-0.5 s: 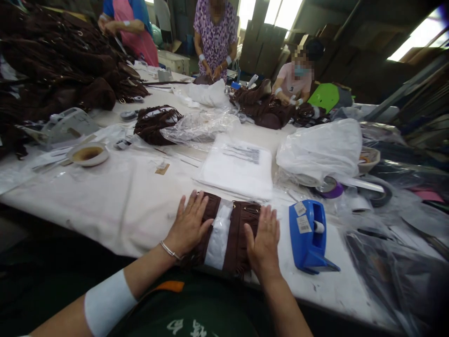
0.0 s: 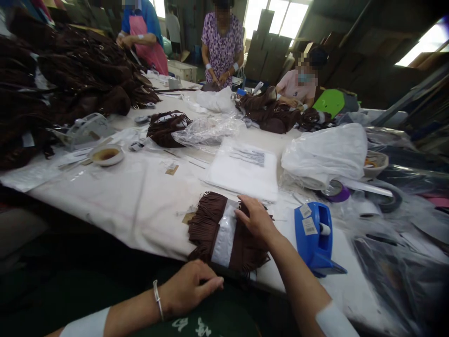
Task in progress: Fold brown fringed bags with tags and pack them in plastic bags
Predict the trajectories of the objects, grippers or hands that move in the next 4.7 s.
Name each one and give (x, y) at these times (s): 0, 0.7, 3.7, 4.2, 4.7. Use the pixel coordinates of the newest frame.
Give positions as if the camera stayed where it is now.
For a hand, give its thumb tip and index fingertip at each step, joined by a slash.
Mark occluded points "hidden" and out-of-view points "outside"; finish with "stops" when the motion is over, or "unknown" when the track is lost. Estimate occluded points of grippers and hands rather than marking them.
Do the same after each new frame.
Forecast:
brown fringed bag with tag: (226, 234) (236, 251) (220, 226) (224, 210) (220, 218)
left hand: (220, 275)/(221, 285) (208, 248)/(215, 256) (199, 186)/(202, 186) (214, 192)/(210, 197) (211, 190)/(211, 187)
right hand: (239, 213)/(240, 199) (248, 223)/(248, 231) (211, 234)/(217, 215) unknown

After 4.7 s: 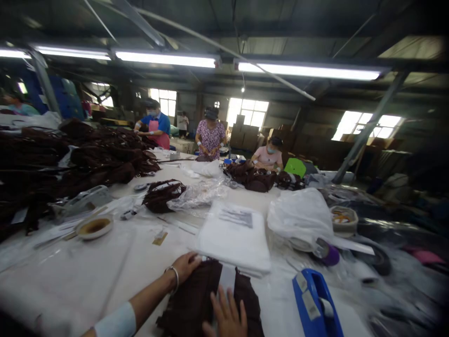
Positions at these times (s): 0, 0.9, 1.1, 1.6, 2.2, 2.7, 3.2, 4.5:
brown fringed bag with tag: (212, 300) (219, 307) (219, 307) (217, 312) (220, 311) (217, 312) (213, 307) (216, 319)
left hand: (203, 259)/(203, 255) outside/(219, 326) outside/(214, 330) outside (188, 336)/outside (188, 283)/(192, 276) (247, 311)/(249, 322) (227, 246)/(223, 249)

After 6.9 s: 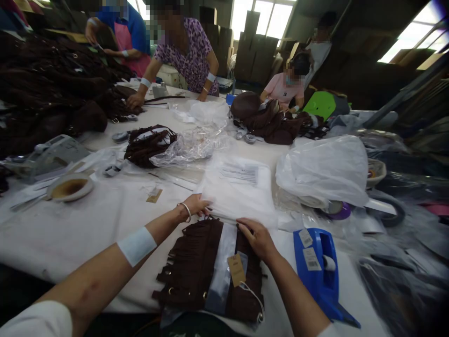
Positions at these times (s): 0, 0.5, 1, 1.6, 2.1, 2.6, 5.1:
brown fringed bag with tag: (214, 268) (214, 272) (213, 270) (215, 271) (215, 265) (215, 265) (213, 289)
clear plastic packing bag: (237, 192) (237, 191) (237, 191) (237, 191) (237, 190) (233, 193) (222, 225)
left hand: (214, 204)/(212, 206) (215, 223)/(214, 222) (199, 232)/(194, 233) (202, 232)/(210, 226) (226, 209)/(225, 212) (188, 203)/(191, 204) (178, 250)/(184, 247)
right hand: (241, 229)/(237, 224) (251, 241)/(252, 243) (264, 273)/(256, 260) (249, 244)/(242, 235) (235, 215)/(234, 206) (274, 218)/(276, 210) (259, 272)/(255, 260)

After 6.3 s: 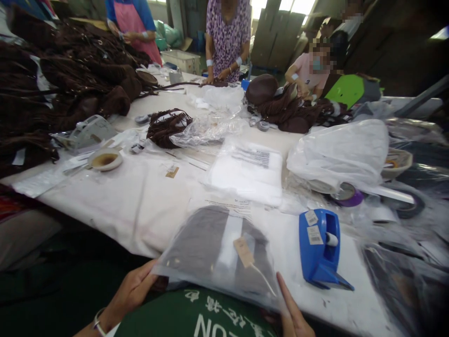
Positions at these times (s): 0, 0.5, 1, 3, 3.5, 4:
brown fringed bag with tag: (221, 248) (250, 209) (231, 215) (231, 215) (231, 215) (226, 217)
clear plastic packing bag: (221, 248) (257, 199) (225, 238) (228, 235) (231, 236) (226, 231)
left hand: (162, 267)/(172, 263) (178, 147)/(185, 164) (175, 258)/(175, 262) unknown

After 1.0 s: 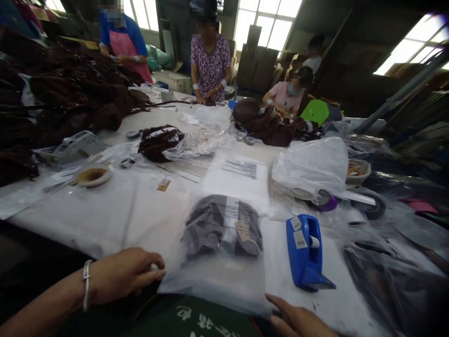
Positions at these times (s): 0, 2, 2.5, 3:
right hand: (269, 314)/(261, 293) (269, 235)/(267, 228) (272, 238)/(267, 230) (220, 236)/(222, 217)

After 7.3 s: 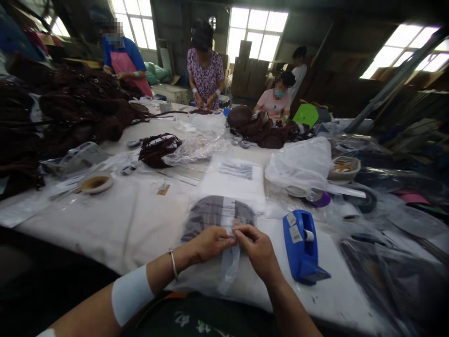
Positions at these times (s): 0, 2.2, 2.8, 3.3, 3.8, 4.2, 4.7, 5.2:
brown fringed bag with tag: (219, 220) (221, 234) (225, 232) stops
clear plastic packing bag: (214, 242) (221, 246) (222, 246) (221, 252) (223, 239) (224, 240) (225, 240) (224, 236)
left hand: (236, 239)/(236, 246) (195, 283)/(205, 288) (171, 284)/(196, 275) (171, 293)/(196, 278) (186, 242)/(189, 243) (206, 240)/(205, 229) (226, 243)/(216, 245) (228, 241)/(218, 245)
right hand: (241, 233)/(237, 230) (210, 245)/(218, 227) (239, 305)/(233, 281) (251, 316)/(240, 279) (259, 283)/(252, 273) (259, 273)/(253, 282) (261, 260)/(264, 277) (337, 267)/(327, 265)

